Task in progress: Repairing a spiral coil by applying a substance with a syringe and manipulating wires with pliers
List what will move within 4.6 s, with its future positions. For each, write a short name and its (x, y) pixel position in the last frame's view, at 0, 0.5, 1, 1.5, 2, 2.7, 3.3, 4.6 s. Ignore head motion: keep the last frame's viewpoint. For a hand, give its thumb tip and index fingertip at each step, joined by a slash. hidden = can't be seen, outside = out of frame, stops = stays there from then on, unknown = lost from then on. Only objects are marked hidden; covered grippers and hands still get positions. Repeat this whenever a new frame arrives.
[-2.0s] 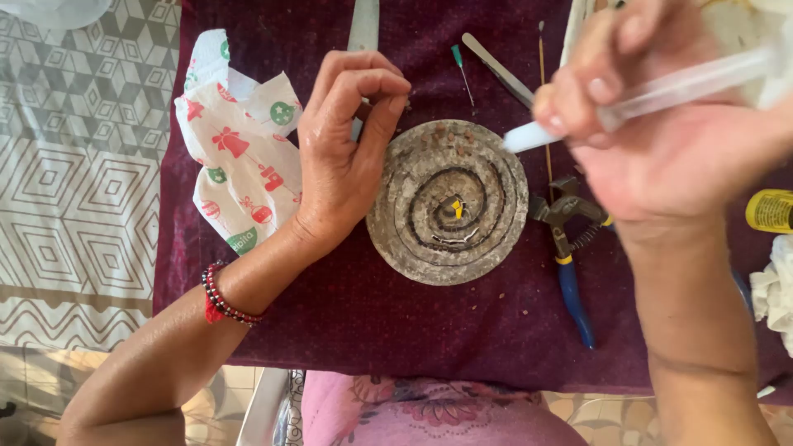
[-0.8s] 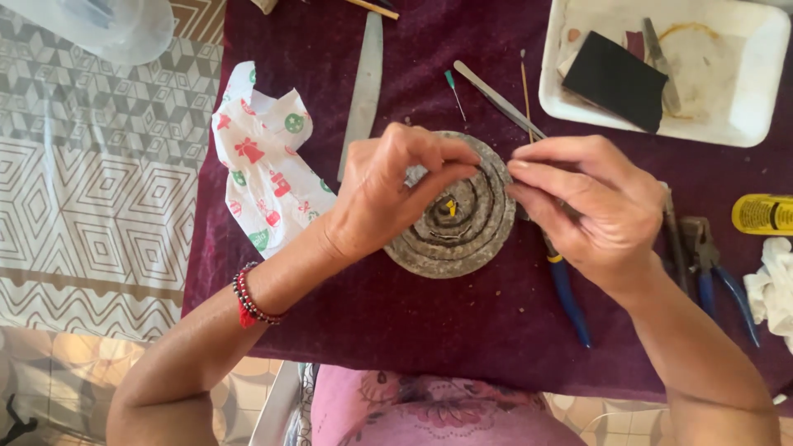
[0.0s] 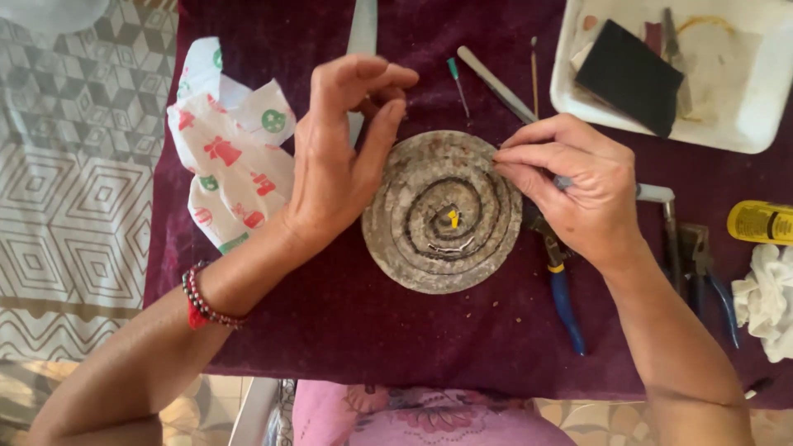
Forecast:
left hand: (396, 104)/(380, 71) (393, 104)/(381, 71) (390, 106)/(384, 73) (386, 107)/(388, 75) (418, 165)/(458, 155) (446, 180)/(486, 127) (442, 178)/(481, 136) (449, 184)/(485, 146)
right hand: (492, 164)/(495, 154) (486, 161)/(486, 150) (497, 161)/(490, 153) (496, 162)/(491, 159) (520, 152)/(496, 152) (518, 158)/(493, 157) (509, 163)/(493, 162) (525, 159)/(490, 156)

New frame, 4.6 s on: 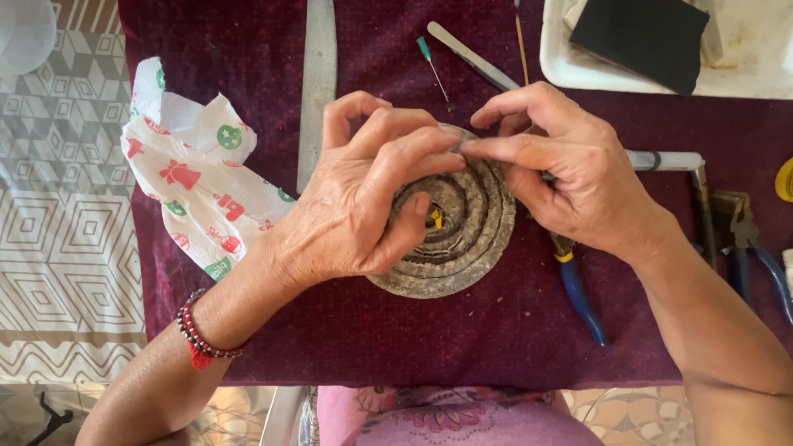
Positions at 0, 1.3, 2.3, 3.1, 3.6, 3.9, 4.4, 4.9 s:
left hand: (417, 187)/(451, 141) (414, 188)/(436, 86) (413, 183)/(418, 86) (410, 185)/(447, 107) (419, 188)/(449, 109) (421, 189)/(451, 111) (413, 181)/(417, 85) (418, 181)/(420, 86)
right hand: (504, 147)/(464, 147) (521, 150)/(484, 157) (511, 154)/(482, 146) (491, 158)/(468, 157) (516, 151)/(475, 146) (498, 155)/(476, 155) (491, 165)/(469, 158) (502, 151)/(466, 157)

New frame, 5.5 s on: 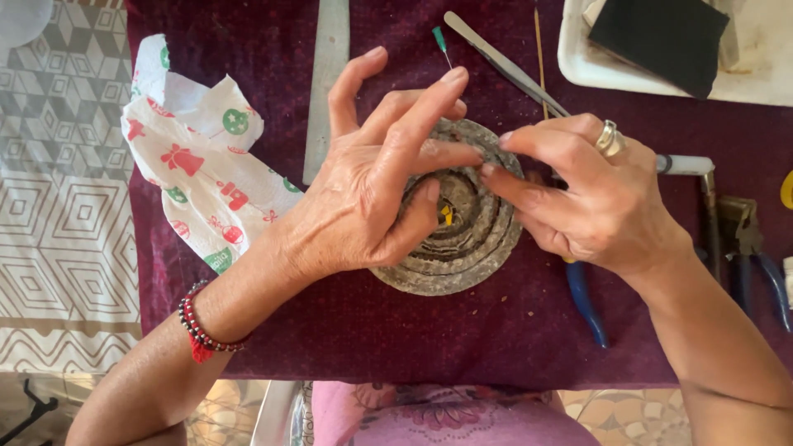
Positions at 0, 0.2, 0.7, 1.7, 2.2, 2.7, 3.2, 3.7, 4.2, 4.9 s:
thin wooden stick: (544, 93) (544, 93) (544, 93) (544, 93) (544, 93) (544, 93) (544, 93) (544, 93) (544, 93) (559, 123)
left hand: (431, 177)/(473, 113) (429, 175)/(464, 87) (434, 174)/(450, 87) (449, 185)/(478, 113) (464, 193)/(486, 106) (465, 194)/(488, 107) (464, 192)/(492, 111) (439, 170)/(474, 126) (397, 140)/(408, 85) (420, 109)/(470, 63)
right hand: (493, 172)/(493, 171) (499, 163)/(490, 165) (534, 144)/(492, 147) (531, 137)/(489, 142) (527, 143)/(488, 151) (537, 147)/(489, 150) (535, 148)/(491, 151) (532, 140)/(510, 141) (513, 185)/(503, 165) (544, 143)/(565, 153)

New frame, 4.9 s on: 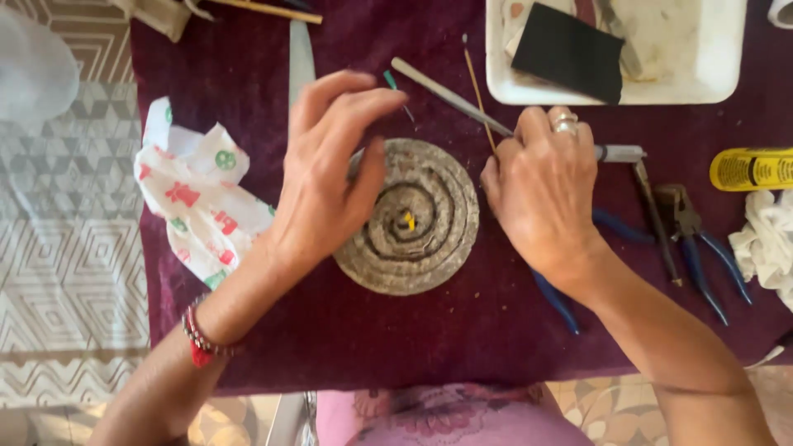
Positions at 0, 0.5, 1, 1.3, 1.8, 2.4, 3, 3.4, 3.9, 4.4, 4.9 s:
thin wooden stick: (489, 136) (494, 140) (499, 137) (518, 144) (635, 134) (617, 265) (511, 281) (500, 275) stops
metal tweezers: (452, 98) (469, 106) (440, 64) (413, 59) (395, 53) stops
left hand: (368, 135)/(397, 97) (470, 99)/(453, 96) (389, 58)/(403, 60) (376, 59)/(413, 33) (487, 69)/(477, 112) (413, 127)/(434, 85) (390, 152)/(441, 105) (387, 149)/(441, 100) (389, 150)/(442, 109) stops
right hand: (491, 155)/(510, 162) (499, 153)/(508, 159) (498, 138)/(509, 144) (539, 96)/(528, 94) (689, 189)/(597, 152) (513, 202)/(516, 208) (456, 212)/(478, 229) (449, 212)/(469, 227) (450, 212)/(467, 224) (450, 211)/(466, 224) (450, 215)/(468, 230)

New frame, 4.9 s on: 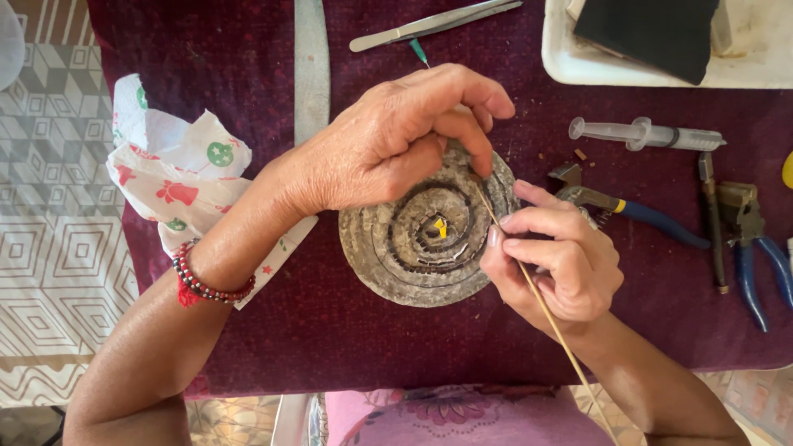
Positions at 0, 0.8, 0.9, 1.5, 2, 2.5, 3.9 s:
left hand: (425, 152)/(498, 111) (417, 155)/(500, 98) (415, 156)/(498, 99) (406, 163)/(513, 107) (407, 172)/(512, 109) (437, 174)/(518, 124) (421, 160)/(474, 168)

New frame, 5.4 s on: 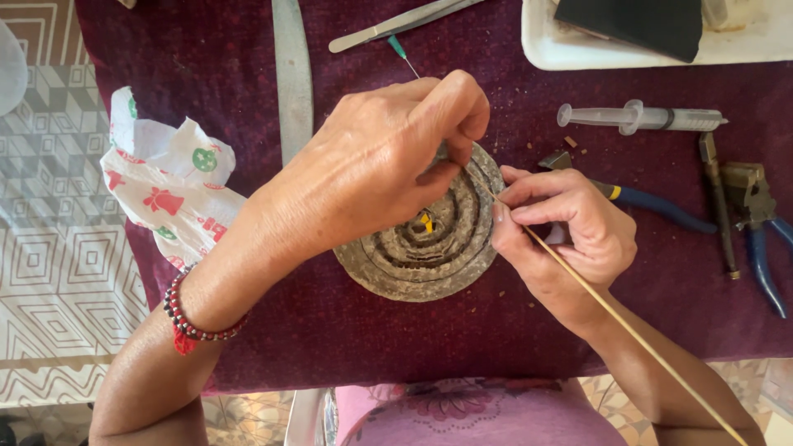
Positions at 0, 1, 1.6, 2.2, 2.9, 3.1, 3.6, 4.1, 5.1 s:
clear plastic syringe: (639, 118) (639, 118) (639, 118) (639, 118) (644, 121) (639, 118) (685, 89) (519, 129) (486, 139)
thin wooden stick: (611, 311) (632, 228) (624, 217) (692, 147) (597, 163) (597, 163) (597, 163) hidden hidden
left hand: (433, 166)/(458, 138) (400, 143)/(424, 91) (404, 122)/(419, 92) (356, 126)/(359, 145) (436, 156)/(413, 163) (373, 136)/(402, 147) (368, 160)/(437, 113) (298, 90)/(256, 52) (298, 92)/(272, 52)
right hand: (496, 200)/(516, 222) (509, 179)/(537, 182) (505, 175)/(529, 180) (683, 149)/(664, 142) (654, 121)/(653, 99) (666, 118)/(629, 98) (725, 63)/(689, 48) (682, 92)/(550, 148) (584, 89)/(511, 142)

